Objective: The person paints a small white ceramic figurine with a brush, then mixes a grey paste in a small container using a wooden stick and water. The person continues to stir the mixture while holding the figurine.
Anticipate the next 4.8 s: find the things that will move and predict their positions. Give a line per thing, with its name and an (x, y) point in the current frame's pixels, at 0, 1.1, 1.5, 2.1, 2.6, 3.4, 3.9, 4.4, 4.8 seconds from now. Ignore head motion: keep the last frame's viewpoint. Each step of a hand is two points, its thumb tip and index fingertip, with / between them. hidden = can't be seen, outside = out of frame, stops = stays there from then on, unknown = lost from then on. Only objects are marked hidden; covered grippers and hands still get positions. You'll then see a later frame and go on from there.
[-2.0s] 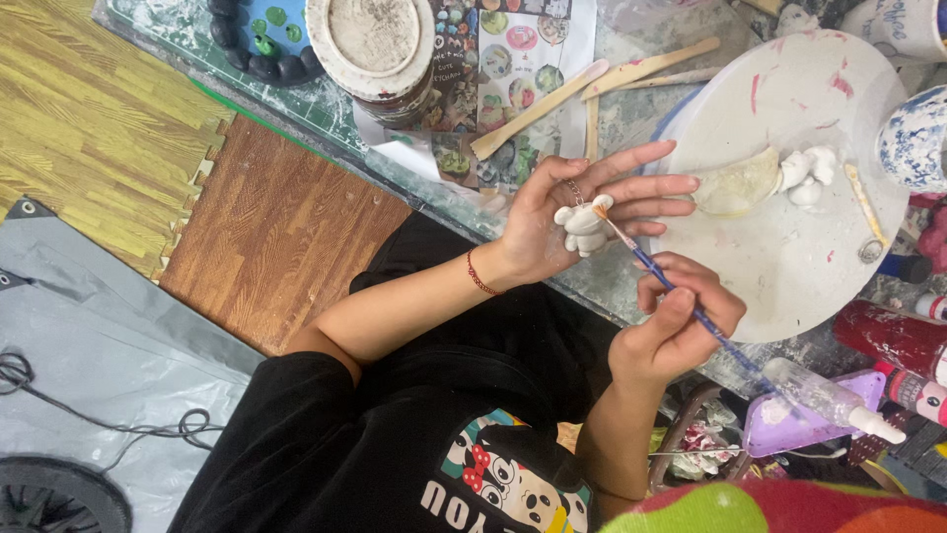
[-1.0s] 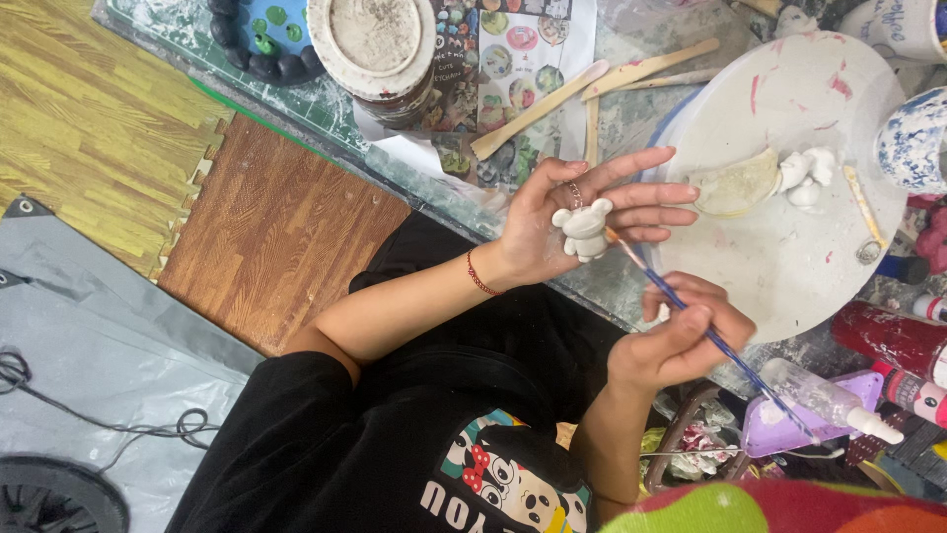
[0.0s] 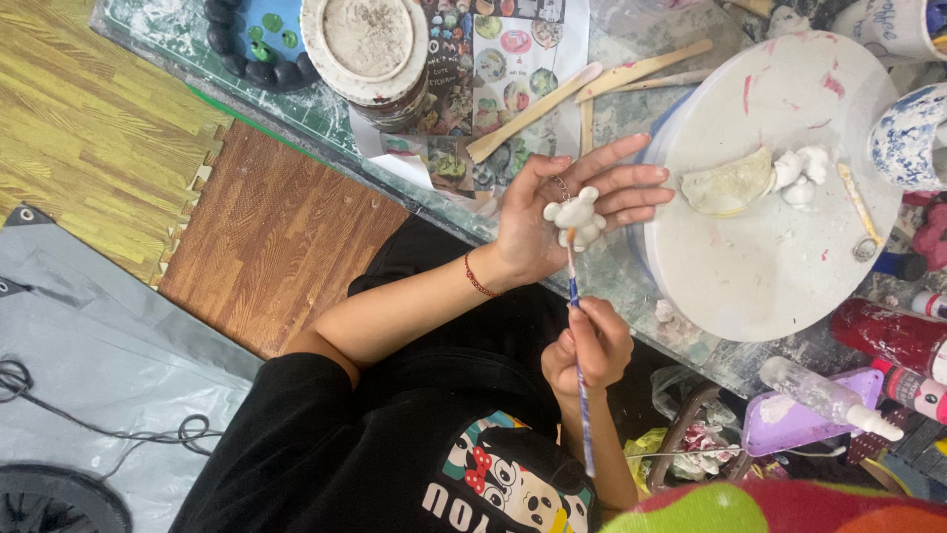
blue-handled paintbrush: (579, 352) (587, 350) (580, 350) (615, 338) (698, 295) (586, 348) (647, 336) (676, 344) (701, 310)
left hand: (563, 160)/(643, 147) (570, 160)/(646, 161) (569, 163)/(644, 161) (570, 166)/(645, 162) (576, 163)/(654, 165) (567, 160)/(640, 155) (570, 162)/(644, 157) stops
right hand: (569, 328)/(580, 311) (574, 321)/(588, 310) (563, 320)/(576, 309) (609, 321)/(621, 307) (690, 283)/(687, 275) (572, 316)/(590, 305) (624, 309)/(633, 293) (661, 314)/(667, 307) (673, 277)/(677, 279)

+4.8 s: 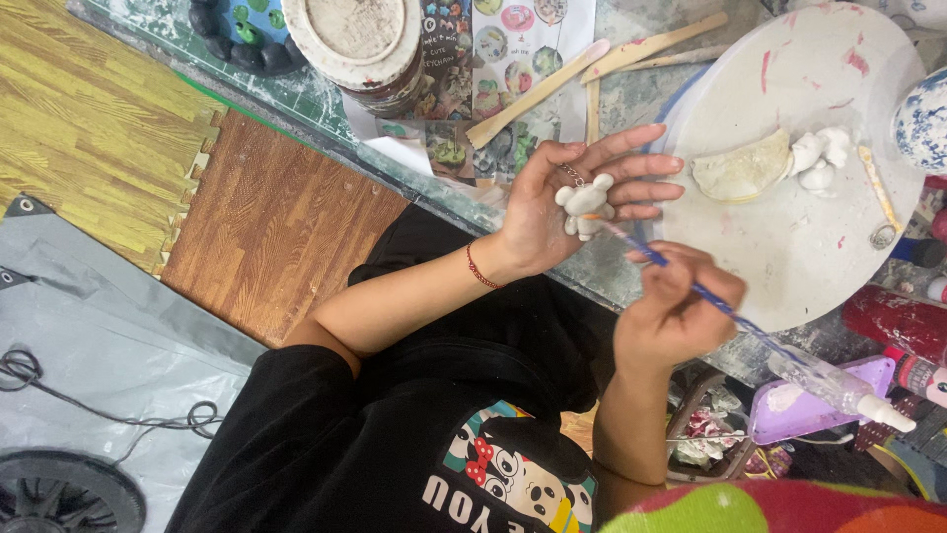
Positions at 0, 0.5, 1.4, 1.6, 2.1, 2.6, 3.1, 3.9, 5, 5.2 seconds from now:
small white bear figurine keychain: (584, 204) (582, 202) (581, 211) (581, 215) (582, 213) (583, 221) (591, 235) (595, 236) (643, 252) (663, 259)
blue-handled paintbrush: (710, 299) (703, 295) (697, 312) (698, 318) (732, 333) (735, 374) (639, 282) (621, 285) (789, 270) (714, 244)
left hand: (577, 144)/(657, 138) (574, 140)/(654, 133) (571, 146)/(656, 142) (574, 148)/(658, 148) (577, 149)/(660, 149) (583, 154)/(668, 158) (595, 172)/(686, 187) (605, 190)/(692, 190) (639, 297)/(685, 241) (632, 305)/(706, 253)
right hand: (681, 264)/(686, 267) (658, 258)/(673, 256) (675, 277)/(682, 276) (685, 276)/(679, 284) (734, 291)/(714, 293) (736, 341)/(719, 325) (568, 270)/(626, 237) (562, 262)/(620, 252) (779, 283)/(799, 272) (750, 269)/(764, 259)

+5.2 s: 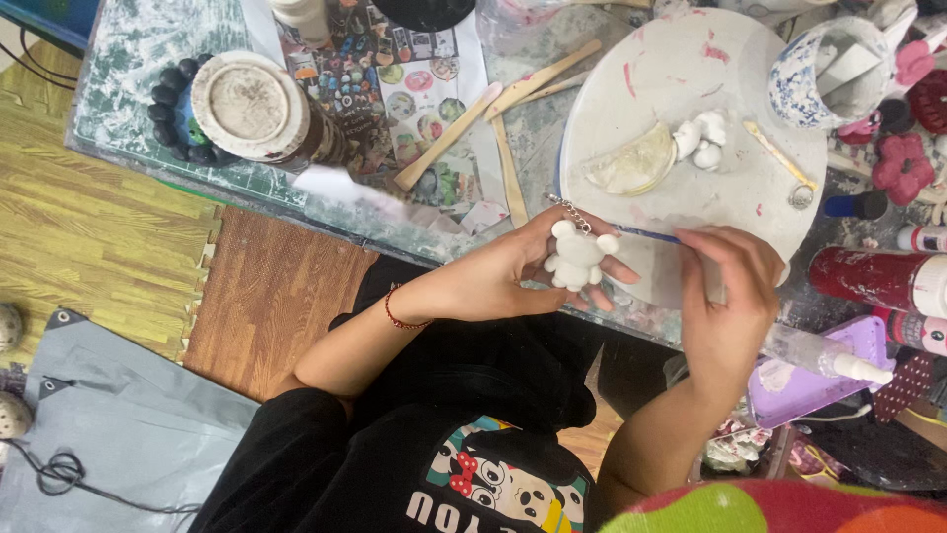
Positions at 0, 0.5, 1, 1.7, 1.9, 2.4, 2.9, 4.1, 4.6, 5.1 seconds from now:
small white bear figurine keychain: (579, 255) (628, 262) (644, 261) (718, 260) (717, 259) (707, 232) (694, 216) (476, 181) (484, 171) (489, 163)
blue-handled paintbrush: (651, 235) (691, 217) stops
short wooden stick tool: (780, 154) (780, 154) (780, 154) (776, 137) (856, 159) (884, 163) (906, 90) (568, 265) (552, 254) (545, 251)
blue-and-white speckled cup of grey paste: (830, 74) (830, 74) (830, 74) (830, 74) (830, 74) (830, 74) (839, 87) (526, 242) stops
left hand: (565, 302)/(611, 241) (619, 314)/(654, 249) (638, 297)/(638, 227) (709, 303)/(767, 217) (710, 298)/(780, 217) (715, 276)/(748, 187) (712, 257)/(743, 179) (499, 199)/(478, 145) (503, 192)/(489, 141) (506, 185)/(498, 138)
right hand: (684, 251)/(688, 239) (660, 275)/(683, 268) (805, 198)/(825, 182) (780, 156)/(794, 148) (849, 175)/(864, 174) (875, 188)/(886, 169) (884, 99)/(876, 96) (574, 279)/(570, 260) (558, 261)/(561, 251) (559, 266)/(551, 242)

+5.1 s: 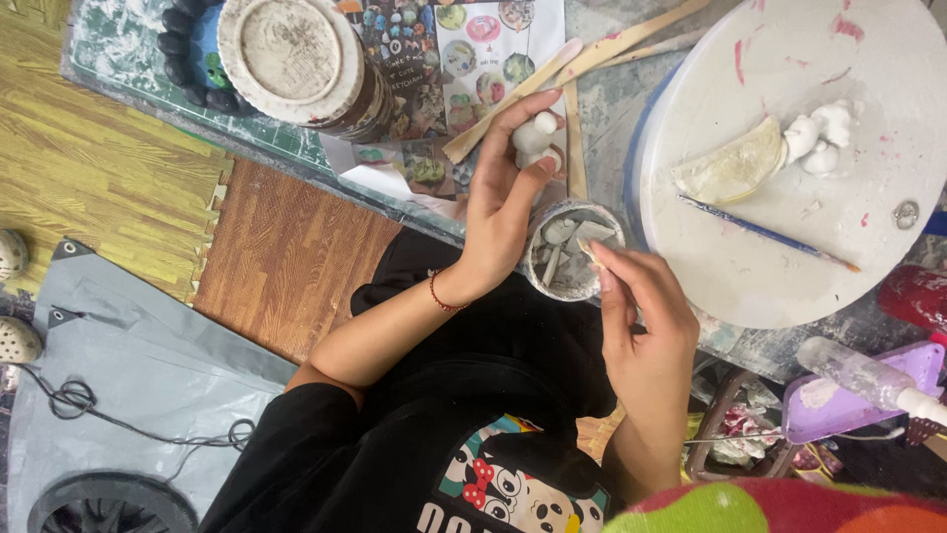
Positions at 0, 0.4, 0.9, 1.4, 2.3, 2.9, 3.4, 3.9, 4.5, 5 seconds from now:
short wooden stick tool: (590, 253) (587, 256) (579, 258) (575, 260) (590, 261) (593, 264) (593, 265) (602, 268) (602, 264) (618, 280)
right hand: (604, 272)/(599, 244) (597, 266)/(597, 250) (582, 267)/(592, 253) (578, 268)/(590, 252) (608, 280)/(606, 250) (599, 271)/(609, 262) (596, 271)/(606, 262) (606, 273)/(616, 266) (607, 276)/(612, 257) (597, 277)/(608, 266)

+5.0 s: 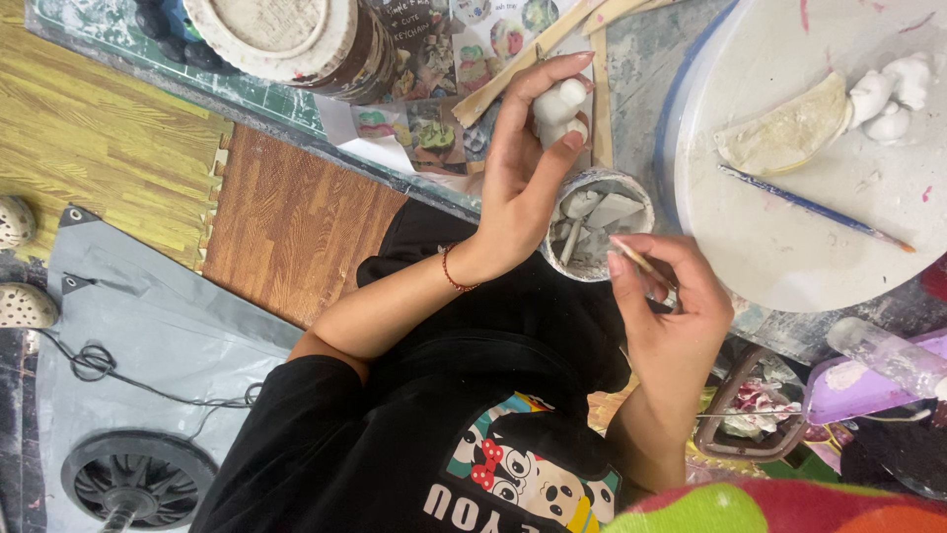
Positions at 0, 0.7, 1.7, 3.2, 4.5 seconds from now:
short wooden stick tool: (638, 259) (667, 270) (654, 286) (620, 248) (613, 250)
right hand: (615, 255)/(627, 243) (617, 276)/(633, 269) (659, 292)/(656, 286) (625, 252)/(638, 248) (615, 251)/(630, 245)

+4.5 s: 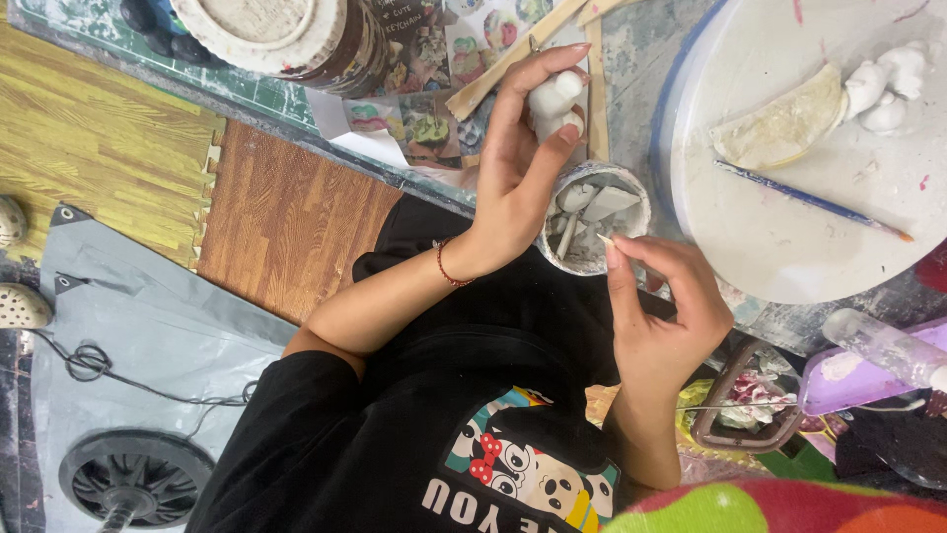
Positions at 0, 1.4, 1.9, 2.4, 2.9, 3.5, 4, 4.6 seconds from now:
small white bear figurine keychain: (555, 101) (539, 104) (536, 104) (537, 104) stops
short wooden stick tool: (608, 244) (809, 240) (836, 215) (810, 197) (641, 253) (629, 252) (613, 257) (596, 247)
left hand: (572, 131)/(567, 75) (555, 132)/(557, 61) (553, 129)/(547, 57) (555, 129)/(551, 58) (559, 133)/(555, 60) (557, 136)/(555, 63) (558, 135)/(555, 63) (557, 130)/(556, 53)
right hand: (610, 245)/(625, 239) (808, 261)/(826, 239) (776, 202)/(801, 193) (770, 180)/(799, 181) (603, 237)/(632, 220) (603, 233)/(631, 227) (604, 234)/(623, 235) (617, 254)/(620, 225)

